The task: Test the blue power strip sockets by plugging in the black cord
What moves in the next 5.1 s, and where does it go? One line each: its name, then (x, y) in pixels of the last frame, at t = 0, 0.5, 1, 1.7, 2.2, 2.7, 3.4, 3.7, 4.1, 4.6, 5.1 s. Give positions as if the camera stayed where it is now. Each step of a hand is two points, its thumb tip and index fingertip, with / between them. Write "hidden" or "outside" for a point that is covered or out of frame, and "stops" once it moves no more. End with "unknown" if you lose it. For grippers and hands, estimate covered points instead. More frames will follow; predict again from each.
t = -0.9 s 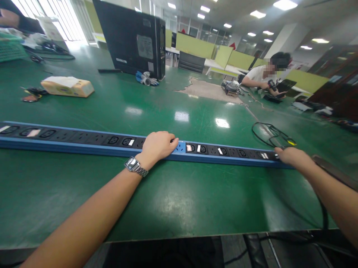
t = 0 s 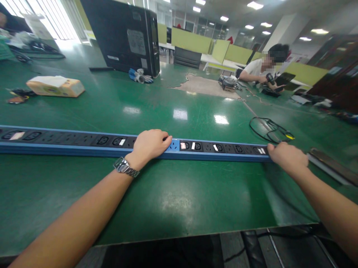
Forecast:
black power cord with plug: (313, 229) (326, 205) (329, 204) (295, 198) (285, 202) (283, 203) (266, 192) (245, 194) (235, 190) (236, 190) (228, 193)
right hand: (269, 143)/(281, 150) (267, 145)/(277, 153) (275, 139)/(276, 147) (245, 142)/(254, 151) (244, 147)/(253, 149) (245, 147)/(254, 149) (223, 142)/(231, 145) (205, 144)/(217, 151) (199, 143)/(212, 150) (200, 139)/(210, 147) (197, 138)/(210, 144)

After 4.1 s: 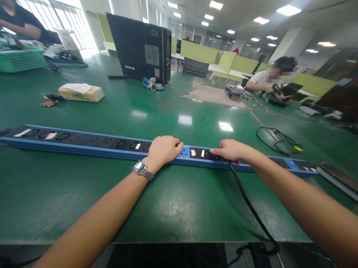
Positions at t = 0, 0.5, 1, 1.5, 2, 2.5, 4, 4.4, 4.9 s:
black power cord with plug: (246, 199) (247, 199) (240, 201) (235, 191) (237, 194) (248, 185) (194, 209) (202, 200) (162, 208)
left hand: (183, 143)/(176, 148) (184, 143)/(176, 149) (184, 143)/(176, 148) (189, 145)/(188, 148) (231, 166)/(229, 156) (231, 135)/(224, 123) (189, 155)/(192, 144) (190, 150)/(190, 135) (148, 144)/(148, 136)
right hand: (210, 151)/(222, 158) (210, 146)/(219, 155) (207, 146)/(219, 152) (226, 136)/(226, 146) stops

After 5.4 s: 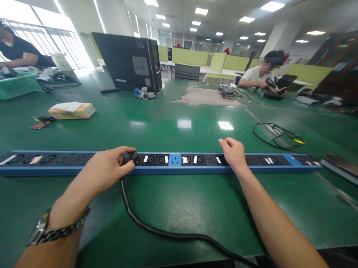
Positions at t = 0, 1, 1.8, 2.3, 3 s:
black power cord with plug: (151, 229) (152, 230) (188, 223) (189, 214) (182, 205)
left hand: (136, 160)/(137, 152) (134, 161)/(135, 153) (178, 160)/(179, 156) (171, 145)/(169, 153) (168, 148)/(167, 151)
right hand: (219, 140)/(222, 149) (219, 140)/(221, 149) (219, 140)/(221, 150) (211, 142)/(215, 151) (165, 166)/(170, 177)

